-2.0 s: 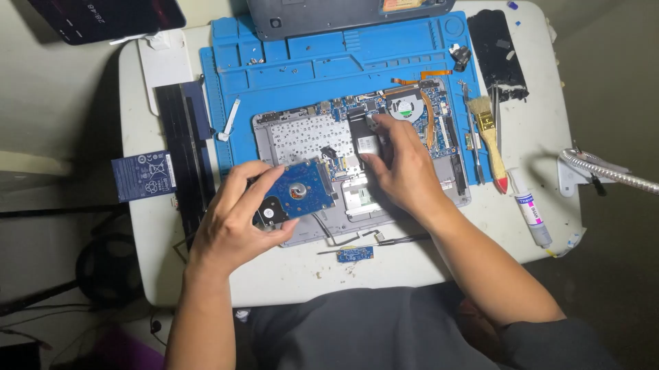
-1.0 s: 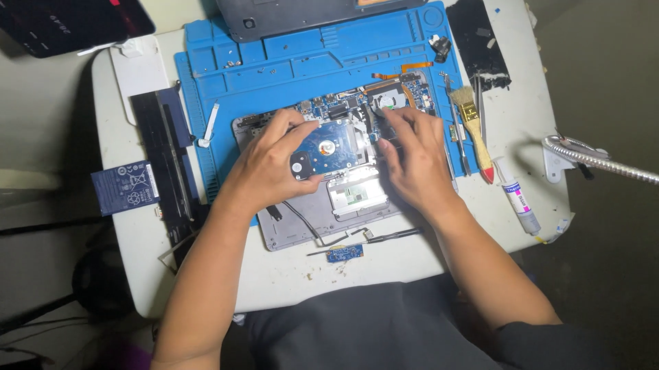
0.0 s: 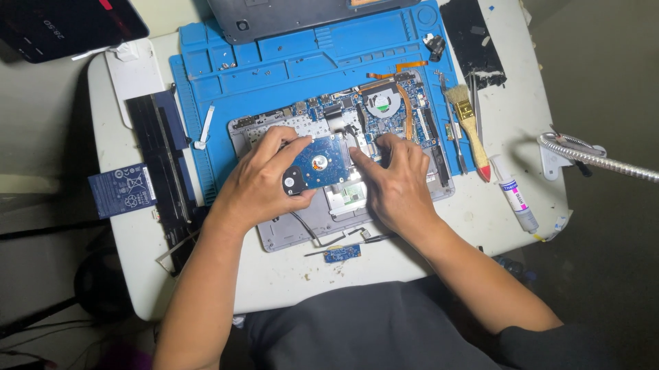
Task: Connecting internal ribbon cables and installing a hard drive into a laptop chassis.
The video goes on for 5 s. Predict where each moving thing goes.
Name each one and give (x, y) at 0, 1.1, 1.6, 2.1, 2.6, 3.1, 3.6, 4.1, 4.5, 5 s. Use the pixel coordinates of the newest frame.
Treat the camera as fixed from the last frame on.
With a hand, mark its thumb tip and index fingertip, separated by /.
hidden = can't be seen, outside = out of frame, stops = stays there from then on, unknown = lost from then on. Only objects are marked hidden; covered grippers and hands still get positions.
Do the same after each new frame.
blue hard drive: (315, 164) (250, 157) (276, 145) (281, 139) stops
wide black ribbon cable with white label: (348, 134) (342, 132) (337, 131) (323, 131) (314, 130) (321, 133) stops
left hand: (307, 193)/(310, 143) (258, 183)/(240, 134) (272, 173)/(269, 122) (277, 168)/(273, 118) (275, 170)/(272, 119) (279, 170)/(274, 120) (278, 176)/(274, 123) (266, 179)/(245, 127) (268, 175)/(253, 131) (269, 174)/(253, 131)
right hand: (370, 168)/(353, 155) (351, 182)/(341, 159) (341, 138)/(336, 132) (326, 131)/(320, 122) (309, 139)/(308, 116) (306, 152)/(306, 115) stops

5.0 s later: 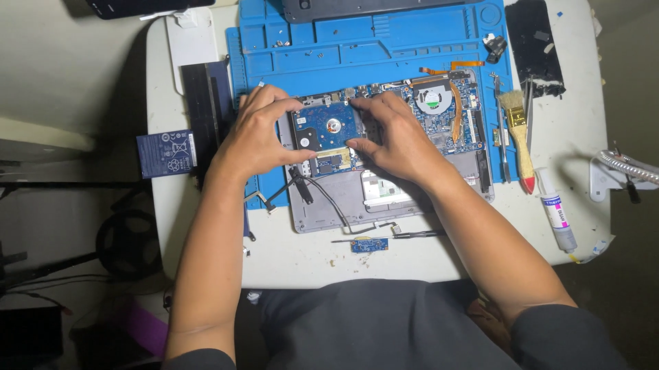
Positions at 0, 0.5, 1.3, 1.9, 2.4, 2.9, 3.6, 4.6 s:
blue hard drive: (326, 126) (340, 121) (440, 149) (440, 149) (440, 150) (437, 150) (430, 154) (429, 157)
wide black ribbon cable with white label: (367, 123) (393, 109) (390, 133) stops
long black display cable with flat grey end: (332, 203) (332, 203) (331, 203) (360, 208) (353, 168) stops
thin grey cable with white connectors: (237, 232) (237, 232) (237, 232) (237, 232) (237, 232) (237, 232) (235, 229) (288, 177)
left hand: (309, 157)/(300, 111) (329, 156)/(306, 100) (244, 214)/(239, 200) (290, 237)/(292, 239) (301, 222)/(299, 215) (226, 116)/(230, 117) (255, 246)/(253, 261) (308, 193)/(308, 203)
right hand: (351, 144)/(354, 103) (375, 121)/(382, 76) (463, 153)/(491, 119) (459, 158)/(483, 122) (466, 161)/(491, 124) (460, 160)/(481, 124) (443, 160)/(457, 129) (327, 221)/(321, 220)

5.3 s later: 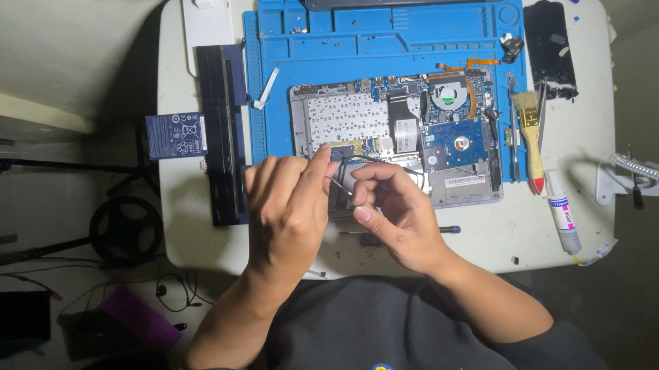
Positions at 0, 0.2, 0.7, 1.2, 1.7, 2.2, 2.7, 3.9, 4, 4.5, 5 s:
thin grey cable with white connectors: (340, 185) (358, 192) (376, 190) (281, 205) (311, 204) (356, 71) (355, 82) (363, 78) (363, 77) (363, 87) (363, 87)
left hand: (333, 163)/(330, 147) (349, 172)/(344, 159) (377, 205)/(342, 230) (277, 203)/(311, 183) (311, 231)/(296, 148) (359, 78)/(365, 63) (340, 93)/(347, 87) (349, 90)/(352, 87) (347, 85)/(346, 89) (358, 90)/(365, 91) (361, 91)/(370, 93)
right hand: (357, 208)/(355, 173) (366, 202)/(367, 177) (383, 191)/(385, 170) (352, 246)/(349, 229) (361, 189)/(359, 187) (365, 62)/(364, 69) (373, 57)/(368, 63) (374, 52)/(376, 63) (372, 55)/(374, 64) (362, 92)/(360, 82) (362, 92)/(359, 82)

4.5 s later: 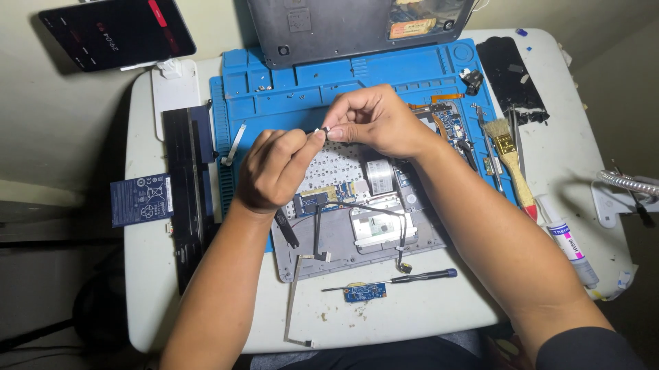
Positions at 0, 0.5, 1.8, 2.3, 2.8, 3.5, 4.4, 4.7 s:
thin grey cable with white connectors: (320, 132) (319, 131) (313, 126) (311, 128) (323, 120) (330, 120) (325, 135) (323, 135)
left hand: (315, 134)/(322, 135) (315, 136)/(325, 136) (304, 122)/(314, 135) (317, 127)/(315, 122) (313, 138)/(313, 143) (311, 138)/(319, 142) (318, 136)/(320, 141) (317, 137)/(319, 139)
right hand: (324, 137)/(321, 128) (324, 137)/(319, 128) (316, 126)/(315, 120) (316, 126)/(316, 121) (338, 103)/(333, 102) (341, 97)/(340, 99) (328, 133)/(331, 133) (327, 134)/(332, 137)

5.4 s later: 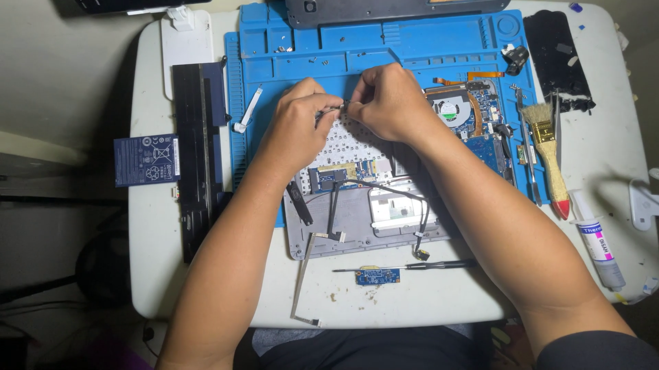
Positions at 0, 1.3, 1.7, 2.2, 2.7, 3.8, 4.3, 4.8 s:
thin grey cable with white connectors: (338, 108) (317, 112) (324, 116) (324, 116) (324, 116) (314, 113) (283, 110) (310, 85)
small blue circuit board: (378, 275) (378, 275) (378, 275) (384, 278) (383, 296) (279, 108) (233, 93) (254, 96)
left hand: (337, 113)/(341, 102) (146, 104)/(169, 102) (290, 229)/(290, 231) (379, 296)/(374, 269) (384, 312)/(375, 297) (296, 111)/(284, 75) (247, 88)/(259, 93) (258, 96)/(272, 101)
right hand: (354, 106)/(355, 113) (356, 95)/(364, 104) (358, 84)/(366, 96) (434, 58)/(438, 65) (440, 88)/(445, 99) (333, 129)/(321, 121) (294, 135)/(284, 122) (312, 80)/(311, 76)

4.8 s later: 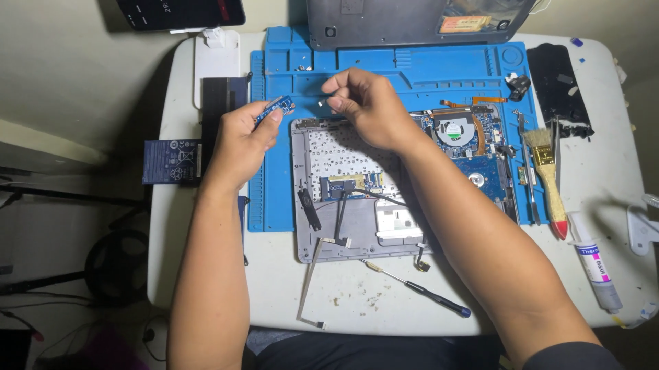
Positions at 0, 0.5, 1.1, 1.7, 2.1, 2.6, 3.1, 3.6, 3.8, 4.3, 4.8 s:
thin grey cable with white connectors: (325, 103) (321, 112) (323, 113) (324, 112) (323, 112) (321, 115) (320, 107) (319, 113) (323, 114) stops
small blue circuit board: (274, 110) (296, 115) (303, 116) (304, 115) (303, 115) (302, 116) (302, 113) (301, 118) stops
left hand: (279, 111)/(290, 115) (294, 111)/(307, 120) (302, 112)/(310, 119) (305, 112)/(311, 117) (305, 111)/(312, 116) (304, 113)/(310, 119) (300, 110)/(307, 117) (304, 114)/(306, 121) (306, 115)/(307, 123) (310, 116)/(314, 123) (309, 116)/(313, 123)
right hand: (328, 99)/(327, 95) (318, 109)/(322, 114) (319, 108)/(329, 111) (319, 109)/(328, 112) (319, 111)/(327, 115) (322, 113)/(330, 122) (321, 100)/(317, 101) (319, 112)/(320, 116) stops

